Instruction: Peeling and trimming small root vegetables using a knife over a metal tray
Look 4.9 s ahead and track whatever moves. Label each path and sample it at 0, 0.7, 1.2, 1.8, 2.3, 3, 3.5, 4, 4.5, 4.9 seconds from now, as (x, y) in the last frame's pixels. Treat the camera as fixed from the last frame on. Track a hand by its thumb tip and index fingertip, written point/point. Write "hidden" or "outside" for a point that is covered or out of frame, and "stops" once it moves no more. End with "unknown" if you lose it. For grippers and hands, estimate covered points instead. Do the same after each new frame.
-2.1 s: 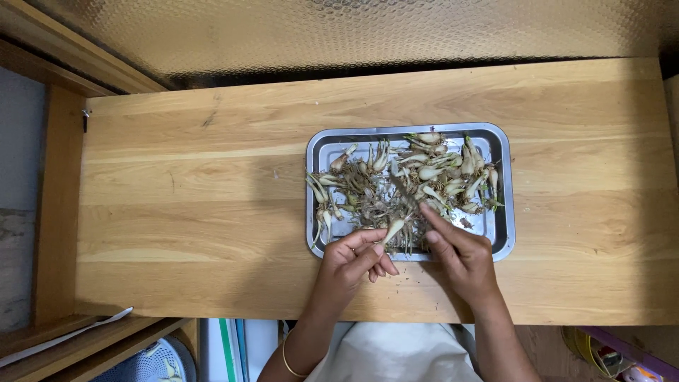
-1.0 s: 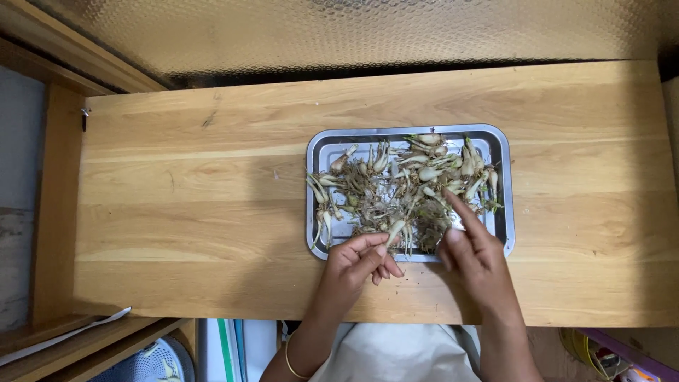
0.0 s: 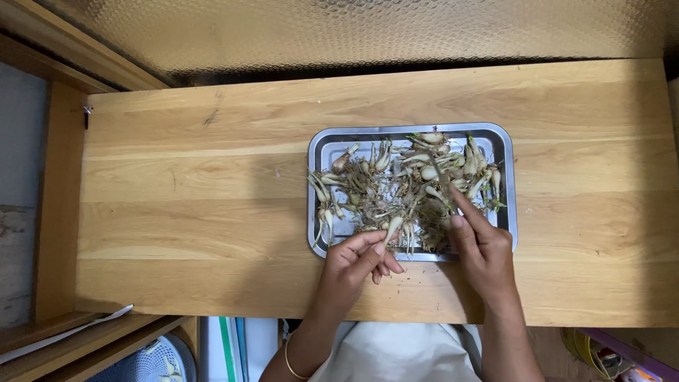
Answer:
small knife with yellow handle: (450, 199) (404, 257) (403, 255) (441, 208) (432, 214) (420, 239) (413, 237) (405, 245) (403, 249) (395, 255)
small white shallot bulb: (394, 227) (400, 235) (399, 233) (400, 235) (398, 237) (400, 240) (398, 243) (401, 236) stops
left hand: (383, 248)/(391, 235) (387, 255)/(401, 247) (386, 255)/(399, 258) (388, 256)/(404, 240) (388, 258)/(404, 241) (392, 253)/(402, 227) (390, 253)/(401, 248) (389, 253)/(399, 250) (389, 252)/(397, 253) (388, 255)/(398, 257)
right hand: (456, 222)/(456, 189) (416, 272)/(412, 216) (420, 274)/(414, 233) (447, 234)/(447, 201) (439, 233)/(441, 208) (434, 258)/(435, 204) (427, 262)/(426, 212) (423, 265)/(416, 223) (420, 265)/(414, 220) (407, 272)/(412, 215)

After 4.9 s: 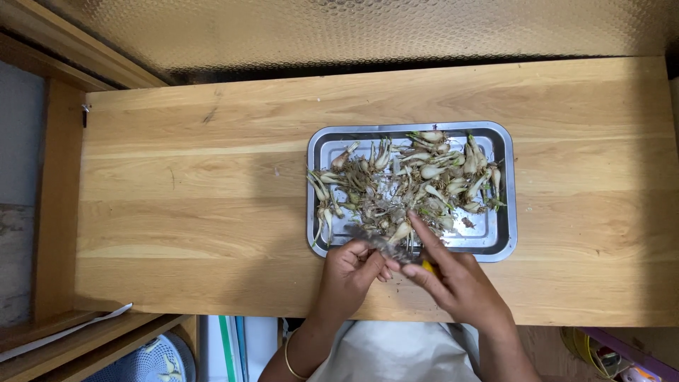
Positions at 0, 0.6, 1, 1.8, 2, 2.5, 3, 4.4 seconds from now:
small knife with yellow handle: (395, 253) (415, 227) (411, 226) (391, 243) (399, 240) (398, 244) (399, 249) (419, 236)
left hand: (388, 252)/(398, 255) (385, 248)/(395, 240) (382, 245)/(392, 237) (383, 247)/(389, 259) (383, 247)/(390, 239) (383, 246)/(390, 238) (381, 247)/(390, 247) (386, 250)/(395, 246)
right hand: (407, 270)/(412, 212) (428, 254)/(421, 215) (426, 256)/(417, 218) (404, 268)/(411, 212) (413, 259)/(408, 216) (413, 261)/(410, 214) (408, 267)/(412, 209) (429, 261)/(416, 221)

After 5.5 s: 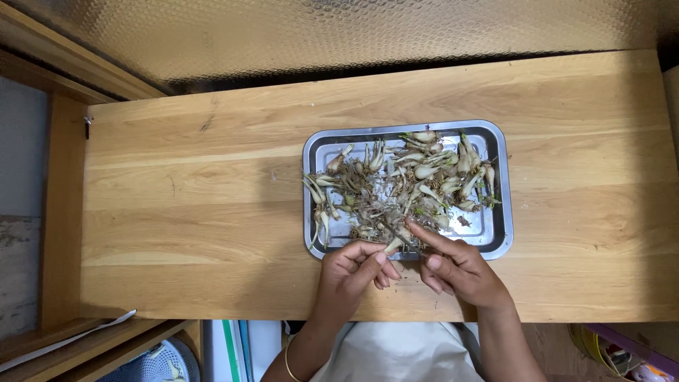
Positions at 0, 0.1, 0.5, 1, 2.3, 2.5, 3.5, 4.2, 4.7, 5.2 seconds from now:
small knife with yellow handle: (414, 240) (425, 242) (409, 243) (402, 257) (436, 198) (434, 213) (406, 223) (432, 219) (413, 234) (426, 225)
small white shallot bulb: (397, 242) (396, 245) (396, 236) (396, 239) (385, 230) (388, 228) (388, 229) (398, 230) (391, 233) (403, 243)
left hand: (384, 255)/(395, 255) (381, 255)/(390, 253) (380, 252)/(388, 249) (380, 254)/(386, 250) (370, 248)/(380, 242) (373, 245)/(382, 241) (373, 246)/(385, 238) (379, 246)/(389, 242) (394, 248)/(384, 205) (397, 249)/(406, 232)
right hand: (430, 261)/(411, 223) (442, 255)/(417, 230) (422, 264)/(409, 224) (417, 273)/(410, 222) (444, 222)/(436, 208) (440, 231)/(441, 215) (419, 248)/(414, 218) (440, 239)/(432, 206) (431, 258)/(416, 225) (435, 245)/(424, 209)

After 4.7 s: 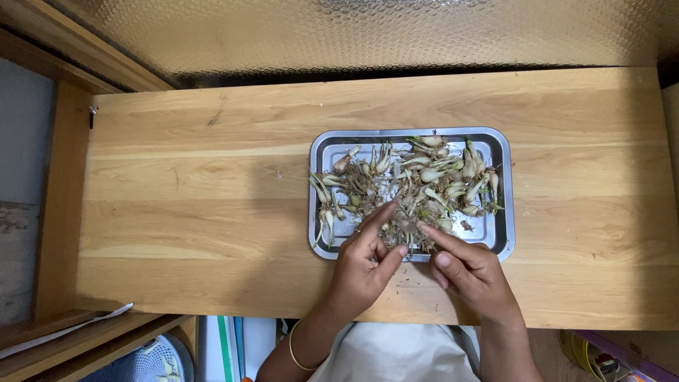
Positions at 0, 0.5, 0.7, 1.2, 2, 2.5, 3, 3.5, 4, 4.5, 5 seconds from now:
small knife with yellow handle: (421, 236) (434, 227) (438, 240) (463, 190) (439, 218) (421, 227) (394, 228) (433, 219) (384, 252) (399, 252) (401, 271)
small white shallot bulb: (400, 233) (410, 244) (399, 237) (393, 245) (378, 225) (381, 232) (382, 233) (381, 231) (374, 237) (374, 247) (382, 248)
left hand: (403, 248)/(395, 206) (405, 250)/(413, 234) (392, 244)/(399, 228) (388, 249)/(399, 244) (372, 238)/(371, 225) (379, 248)/(375, 242) (384, 245)/(374, 214) (380, 243)/(382, 223) (376, 251)/(373, 232) (377, 256)/(367, 224) (380, 253)/(382, 230)
right hand: (439, 259)/(424, 227) (443, 247)/(432, 212) (446, 261)/(454, 201) (464, 221)/(472, 188) (442, 234)/(433, 228) (431, 247)/(425, 209) (404, 258)/(401, 224) (445, 234)/(440, 203) (400, 273)/(386, 235) (417, 273)/(401, 232) (413, 287)/(397, 248)

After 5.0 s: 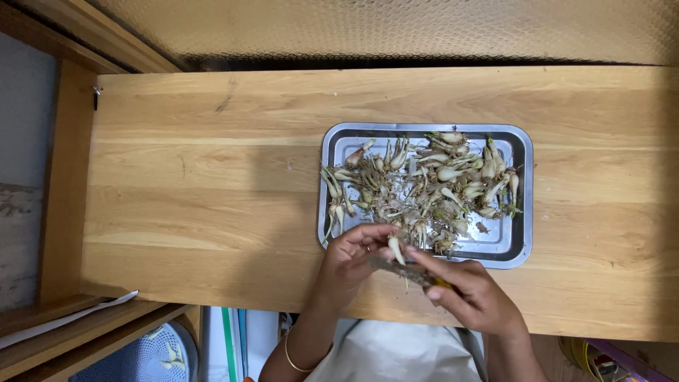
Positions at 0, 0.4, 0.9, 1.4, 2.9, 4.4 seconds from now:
small knife with yellow handle: (416, 275) (412, 258) (413, 263) (478, 206) (406, 261) (416, 258)
small white shallot bulb: (396, 249) (400, 262) (401, 271) (399, 263) (402, 239) (397, 255)
left hand: (394, 255)/(397, 230) (392, 258)/(398, 241) (395, 265)/(404, 243) (402, 264)/(404, 238) (393, 258)/(401, 234) (394, 266)/(408, 246)
right hand: (428, 293)/(413, 252) (429, 275)/(417, 245) (425, 283)/(416, 241) (487, 231)/(484, 196) (417, 278)/(424, 217) (428, 274)/(421, 232)

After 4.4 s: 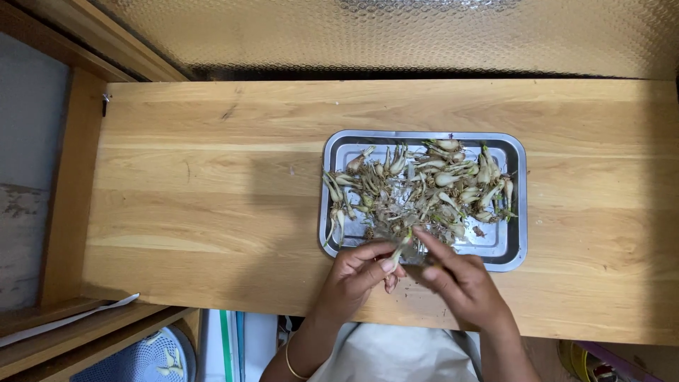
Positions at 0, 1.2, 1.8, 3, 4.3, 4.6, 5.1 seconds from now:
small knife with yellow handle: (414, 258) (401, 266) (430, 241) (426, 238) (423, 254) (409, 260) (429, 292)
small white shallot bulb: (396, 256) (401, 249) (402, 252) (397, 256) (393, 261) (390, 260) (377, 277)
left hand: (393, 265)/(406, 247) (393, 262)/(404, 239) (397, 263)/(408, 248) (387, 260)/(403, 245) (383, 262)/(406, 245) (382, 259)/(402, 250) (372, 284)/(376, 275)
right hand: (426, 273)/(418, 232) (415, 283)/(417, 229) (440, 260)/(430, 224) (437, 263)/(432, 225) (432, 275)/(423, 239) (419, 281)/(419, 246) (432, 307)/(428, 294)

